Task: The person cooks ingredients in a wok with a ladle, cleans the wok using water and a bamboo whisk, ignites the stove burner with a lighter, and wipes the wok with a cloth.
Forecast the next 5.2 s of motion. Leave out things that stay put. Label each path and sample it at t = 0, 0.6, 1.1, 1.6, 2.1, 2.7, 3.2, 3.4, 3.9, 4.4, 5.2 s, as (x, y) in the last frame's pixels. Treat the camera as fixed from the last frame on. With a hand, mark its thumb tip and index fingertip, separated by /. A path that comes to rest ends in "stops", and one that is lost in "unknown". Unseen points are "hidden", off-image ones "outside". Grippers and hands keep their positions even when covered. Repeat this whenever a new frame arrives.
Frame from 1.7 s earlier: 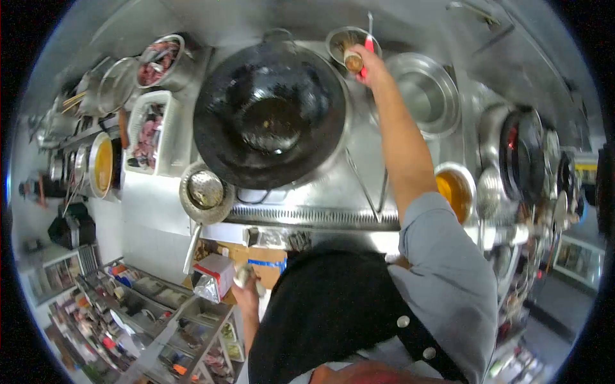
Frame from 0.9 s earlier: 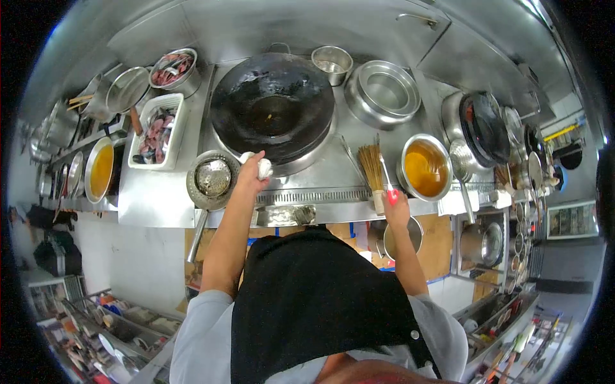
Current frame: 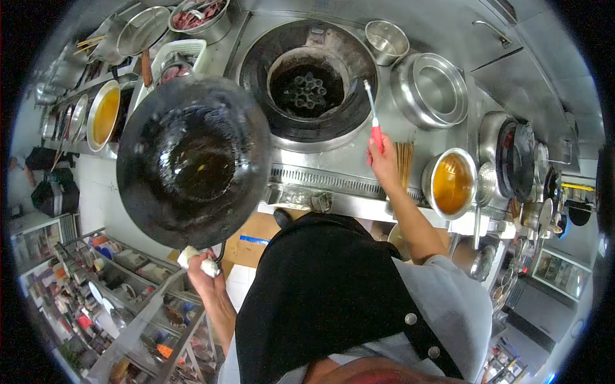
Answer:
large black wok: (194, 161) (154, 175) (170, 159) (268, 95) (311, 74) stops
red long-neck lighter: (375, 125) (319, 84) (379, 41) (430, 181) (412, 329) outside outside outside outside outside hidden
white cloth: (199, 261) (182, 267) (192, 262) (229, 176) (275, 141) (387, 309) (423, 327) (437, 342) (399, 335) (357, 324) (275, 279)
left hand: (201, 253)/(201, 254) (180, 260)/(182, 262) (194, 255)/(194, 257) (236, 172)/(235, 172) (283, 136)/(279, 131) (386, 315)/(390, 308) (416, 332)/(418, 327) (434, 347)/(438, 341) (363, 321)/(365, 313) (358, 329)/(356, 320) (280, 284)/(275, 279)
right hand: (371, 141)/(369, 140) (330, 84)/(334, 82) (383, 56)/(386, 56) (421, 193)/(431, 186) (396, 323)/(401, 320) outside/(388, 383) outside outside outside outside (372, 297)/(371, 295)

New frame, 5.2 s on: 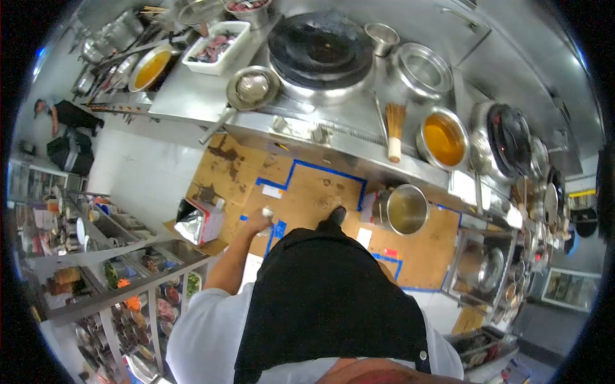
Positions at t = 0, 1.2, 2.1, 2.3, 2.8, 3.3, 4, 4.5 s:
long metal ladle: hidden hidden (528, 201) (532, 195) (545, 185) (561, 149) (457, 90) (439, 85)
left hand: (271, 223)/(267, 219) (296, 211)/(289, 210) (416, 238)/(407, 237) (423, 236)/(413, 234) (446, 238)/(438, 238) (438, 261)/(429, 265) (350, 317)/(345, 321) (313, 314)/(311, 319)
right hand: (371, 262)/(370, 262) (428, 268)/(426, 266) (528, 232)/(524, 230) (538, 217)/(534, 221) (542, 193)/(542, 192) (557, 165)/(557, 163) (459, 106)/(458, 108) (441, 85)/(443, 90)

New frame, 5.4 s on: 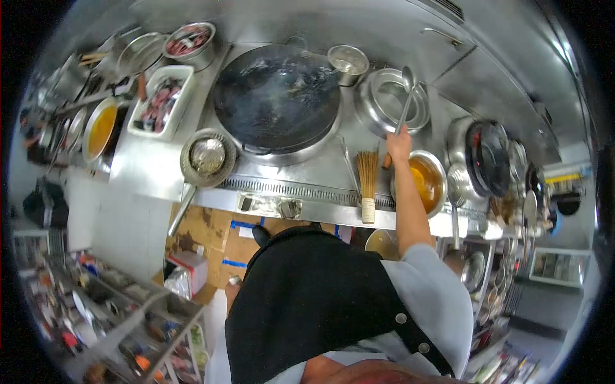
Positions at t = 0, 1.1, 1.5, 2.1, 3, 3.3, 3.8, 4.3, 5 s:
large black wok: (277, 98) (277, 98) (277, 98) (277, 98) (265, 96) stops
bamboo whisk: (367, 184) (367, 184) (367, 184) (369, 167) (268, 86) (283, 122) (313, 111) (319, 95) (263, 86)
white cloth: (234, 281) (224, 272) (231, 289) (220, 231) (233, 143) stops
long metal ladle: (404, 111) (390, 156) (393, 190) (306, 174) stops
left hand: (241, 281)/(237, 281) (233, 278)/(230, 275) (239, 293)/(236, 290) (225, 223)/(228, 221) (235, 141)/(226, 142) (236, 142)/(225, 143) (233, 142)/(223, 143) (233, 141)/(222, 141) (235, 140)/(227, 140)
right hand: (392, 132)/(398, 126) (376, 183)/(387, 165) (385, 221)/(395, 207) (364, 197)/(376, 177) (274, 102)/(281, 93) (288, 130)/(292, 117) (318, 120)/(320, 106) (328, 105)/(326, 91) (272, 102)/(278, 89)

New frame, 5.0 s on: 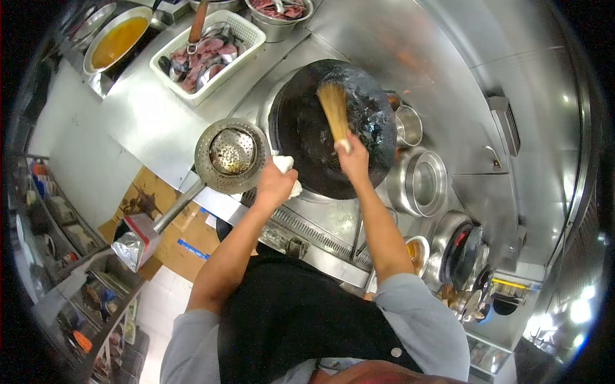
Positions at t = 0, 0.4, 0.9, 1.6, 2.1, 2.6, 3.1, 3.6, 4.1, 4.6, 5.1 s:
large black wok: (335, 129) (339, 127) (337, 128) (336, 127) (340, 131) (348, 135) (347, 134) (352, 140) (342, 142) (339, 140) (360, 142)
bamboo whisk: (335, 115) (319, 111) (327, 128) (342, 165) (375, 166) (349, 163) (377, 163) (328, 183) (366, 218) (358, 307) (393, 256)
white cloth: (286, 172) (288, 172) (289, 176) (289, 173) (287, 174) (292, 180) (292, 178) (292, 184) (284, 178) (261, 141) (291, 133)
left hand: (293, 171)/(278, 160) (294, 174)/(284, 164) (296, 179)/(284, 169) (295, 176)/(278, 164) (296, 175)/(285, 165) (300, 183)/(300, 177) (302, 175)/(297, 171) (304, 169)/(301, 178) (292, 178)/(293, 174) (271, 144)/(273, 139) (298, 142)/(299, 127)
right hand: (342, 144)/(354, 133) (325, 146)/(334, 135) (338, 160)/(346, 147) (356, 189)/(360, 175) (380, 189)/(386, 176) (366, 185)/(367, 173) (391, 188)/(391, 175) (357, 216)/(359, 197) (354, 263)/(370, 254) (342, 331)/(352, 327) (383, 289)/(397, 282)

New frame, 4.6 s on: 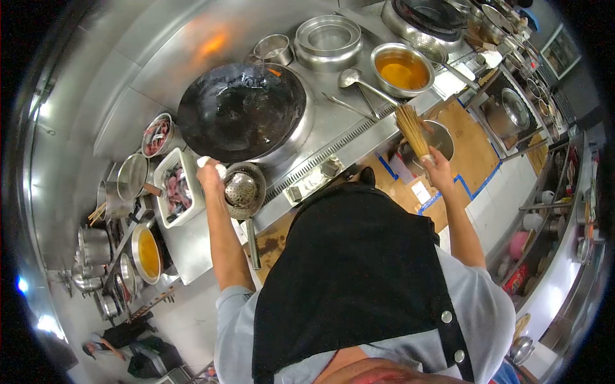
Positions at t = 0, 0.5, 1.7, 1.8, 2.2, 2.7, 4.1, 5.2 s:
bamboo whisk: (413, 132) (355, 82) (340, 121) stops
white cloth: (211, 166) (201, 147) (251, 155) (254, 154) (260, 153) (262, 150) hidden (276, 223)
long metal ladle: (377, 93) hidden (380, 95) (379, 98) (358, 48) (337, 42) (330, 44) (368, 100)
left hand: (215, 160)/(214, 158) (206, 144)/(200, 142) (248, 145)/(247, 147) (253, 143)/(253, 146) (258, 145)/(257, 147) (260, 141)/(259, 142) (324, 262)/(325, 263) (283, 218)/(280, 216)
right hand: (421, 159)/(428, 147) (370, 99)/(375, 83) (414, 121)/(414, 112) (410, 126)/(410, 119) (369, 66)/(370, 53) (341, 41)/(340, 44) (335, 45)/(335, 47) (355, 127)/(354, 108)

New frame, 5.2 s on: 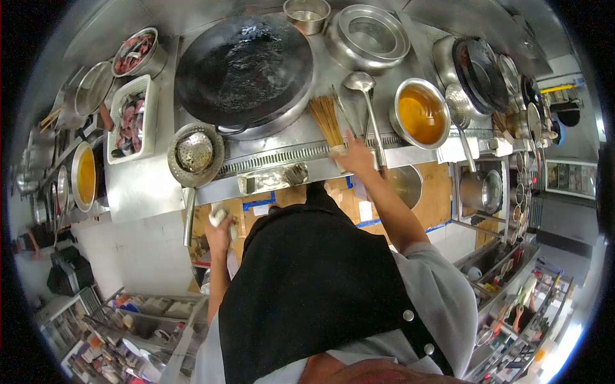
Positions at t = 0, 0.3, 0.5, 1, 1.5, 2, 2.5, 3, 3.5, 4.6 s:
bamboo whisk: (328, 129) (335, 127) (355, 125) (320, 72) (262, 97) (282, 81) (296, 53) (263, 35) (214, 51) (210, 91)
white cloth: (220, 219) (221, 185) (228, 186) (226, 159) (213, 130) (214, 131) stops
left hand: (229, 217)/(226, 212) (228, 182)/(228, 179) (233, 181)/(232, 177) (212, 148)/(228, 148) (215, 127)/(207, 132) (217, 123)/(207, 134) (220, 127)/(210, 133) (222, 126)/(215, 125) (228, 125)/(221, 125) (220, 120)/(224, 123)
right hand: (343, 152)/(353, 131) (345, 167)/(348, 139) (368, 158)/(359, 139) (340, 111)/(338, 84) (269, 106)/(264, 91) (291, 91)/(286, 76) (310, 63)/(298, 49) (275, 54)/(271, 40) (224, 77)/(228, 67) (232, 103)/(230, 87)

